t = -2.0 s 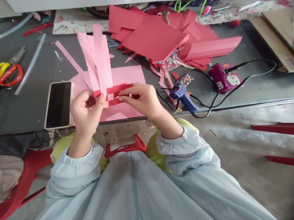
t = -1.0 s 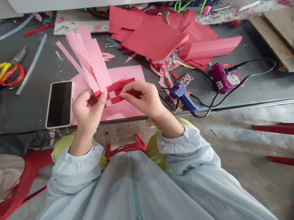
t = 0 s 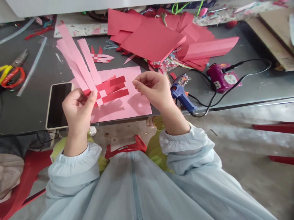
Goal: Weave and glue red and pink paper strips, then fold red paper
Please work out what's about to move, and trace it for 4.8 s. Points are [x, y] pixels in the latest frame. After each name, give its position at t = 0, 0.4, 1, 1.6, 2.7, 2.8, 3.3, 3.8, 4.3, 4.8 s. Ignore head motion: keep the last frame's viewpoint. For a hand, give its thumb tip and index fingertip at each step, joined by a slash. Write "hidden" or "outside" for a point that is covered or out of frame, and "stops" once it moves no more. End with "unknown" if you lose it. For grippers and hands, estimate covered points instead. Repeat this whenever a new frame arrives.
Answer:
woven red and pink paper strips: [95, 82] [98, 84] [80, 79] [80, 83] [78, 85] [80, 87] [94, 97] [99, 102] [114, 108] [116, 113]
left hand: [97, 91]/[94, 96] [100, 95]/[97, 98] [84, 88]/[79, 93] [84, 92]/[78, 96] [80, 91]/[79, 95] [81, 93]/[81, 97] [95, 112]/[92, 111] [102, 117]/[97, 114] [110, 124]/[107, 114] [111, 119]/[107, 117]
right hand: [131, 83]/[135, 86] [125, 92]/[125, 93] [137, 83]/[139, 86] [126, 90]/[126, 92] [126, 112]/[128, 113] [123, 122]/[124, 124] [124, 137]/[123, 137] [124, 154]/[123, 147] [131, 111]/[132, 106] [119, 115]/[124, 117]

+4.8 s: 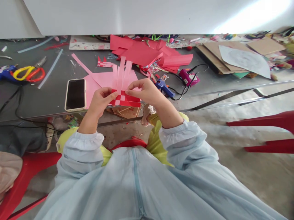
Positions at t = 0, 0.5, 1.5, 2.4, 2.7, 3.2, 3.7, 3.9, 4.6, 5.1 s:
woven red and pink paper strips: [123, 90] [124, 91] [114, 91] [117, 87] [116, 87] [116, 89] [114, 92] [116, 92] [119, 89] [122, 89]
blue hot glue gun: [163, 87] [163, 87] [163, 87] [162, 85] [161, 86] [180, 68] [168, 62] [144, 74] [142, 68] [142, 70]
left hand: [120, 92]/[115, 95] [117, 94]/[114, 94] [112, 97]/[113, 99] [120, 91]/[118, 95] [115, 93]/[115, 95] [118, 99]/[115, 97] [102, 90]/[102, 89] [105, 90]/[107, 86] [119, 91]/[115, 92] [118, 88]/[117, 83]
right hand: [124, 92]/[127, 95] [126, 93]/[128, 95] [125, 119]/[124, 119] [160, 89]/[164, 87] [161, 89]/[164, 88] [178, 73]/[179, 84] [162, 74]/[166, 80] [144, 84]/[148, 87] [141, 73]/[140, 81] [141, 74]/[139, 83]

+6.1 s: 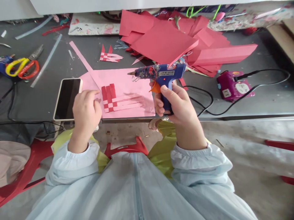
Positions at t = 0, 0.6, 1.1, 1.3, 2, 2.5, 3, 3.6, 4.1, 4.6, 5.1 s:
blue hot glue gun: [163, 74] [155, 79] [155, 79] [155, 79] [160, 77] [170, 75] [174, 75] [176, 75] [176, 76] [178, 76] [145, 103]
left hand: [94, 102]/[101, 94] [103, 114]/[111, 111] [109, 117]/[117, 115] [111, 118]/[118, 114] [113, 119]/[120, 113] [116, 120]/[121, 113] [116, 120]/[121, 111] [117, 120]/[122, 112] [116, 121]/[120, 112] [116, 120]/[119, 107] [110, 117]/[116, 107]
right hand: [160, 87]/[156, 90] [152, 90]/[147, 95] [152, 90]/[148, 96] [151, 90]/[148, 95] [156, 89]/[151, 93] [166, 88]/[159, 94] [169, 88]/[162, 94] [171, 88]/[161, 92] [170, 89]/[161, 91] [174, 89]/[164, 94] [141, 111]/[150, 120]

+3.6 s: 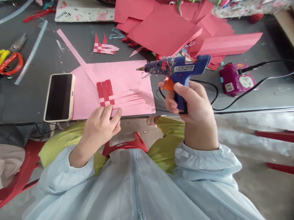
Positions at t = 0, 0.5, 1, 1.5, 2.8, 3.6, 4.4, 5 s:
blue hot glue gun: [179, 68] [180, 69] [182, 69] [145, 101] [139, 102] [140, 102] [140, 103] [141, 101]
left hand: [114, 119]/[119, 110] [113, 120]/[117, 111] [113, 119]/[116, 105] [107, 116]/[113, 105] [104, 118]/[113, 105] stops
right hand: [173, 83]/[162, 88] [173, 84]/[162, 87] [177, 84]/[165, 90] [140, 110]/[150, 119] [137, 112]/[149, 121] stops

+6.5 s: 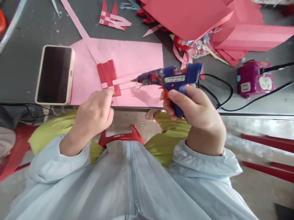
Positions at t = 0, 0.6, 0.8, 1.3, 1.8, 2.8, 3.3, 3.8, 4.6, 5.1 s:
woven red and pink paper strips: [114, 82] [115, 81] [115, 81] [115, 81] [115, 81] [114, 81] [115, 81] [115, 80] [114, 81] [114, 88]
blue hot glue gun: [172, 79] [202, 60] [202, 59] [201, 60] [201, 61] [198, 61] [198, 62] [199, 61] [204, 59] [206, 58]
left hand: [104, 106]/[116, 93] [111, 104]/[119, 97] [111, 104]/[119, 97] [111, 103]/[117, 95] [112, 102]/[117, 96] [111, 101]/[118, 97] [111, 102]/[118, 96] [112, 100]/[118, 96] [110, 103]/[118, 95] [112, 102]/[121, 97]
right hand: [163, 91]/[166, 103] [190, 74]/[181, 86] [190, 74]/[181, 86] [191, 75]/[179, 86] [192, 76]/[179, 87] [191, 75]/[178, 87] [191, 75]/[179, 88] [191, 75]/[178, 88] [194, 74]/[182, 85] [195, 74]/[182, 85]

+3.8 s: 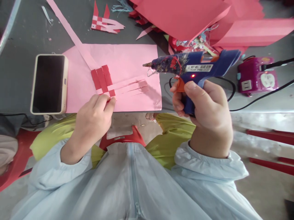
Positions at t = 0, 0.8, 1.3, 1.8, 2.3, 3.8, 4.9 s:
woven red and pink paper strips: [110, 87] [109, 88] [109, 95] [110, 94] [110, 96] [107, 98] [107, 98]
blue hot glue gun: [193, 67] [198, 65] [200, 64] [203, 65] [195, 70] [141, 97] [142, 97]
left hand: [108, 107]/[114, 102] [107, 110]/[115, 101] [108, 109]/[117, 103] [118, 110]/[122, 101] [105, 106]/[114, 95] [97, 104]/[104, 94] [96, 104]/[104, 95]
right hand: [185, 82]/[174, 93] [188, 81]/[178, 91] [190, 80]/[178, 90] [192, 81]/[178, 91] [186, 87]/[174, 96] [137, 109]/[151, 121] [137, 110]/[152, 121]

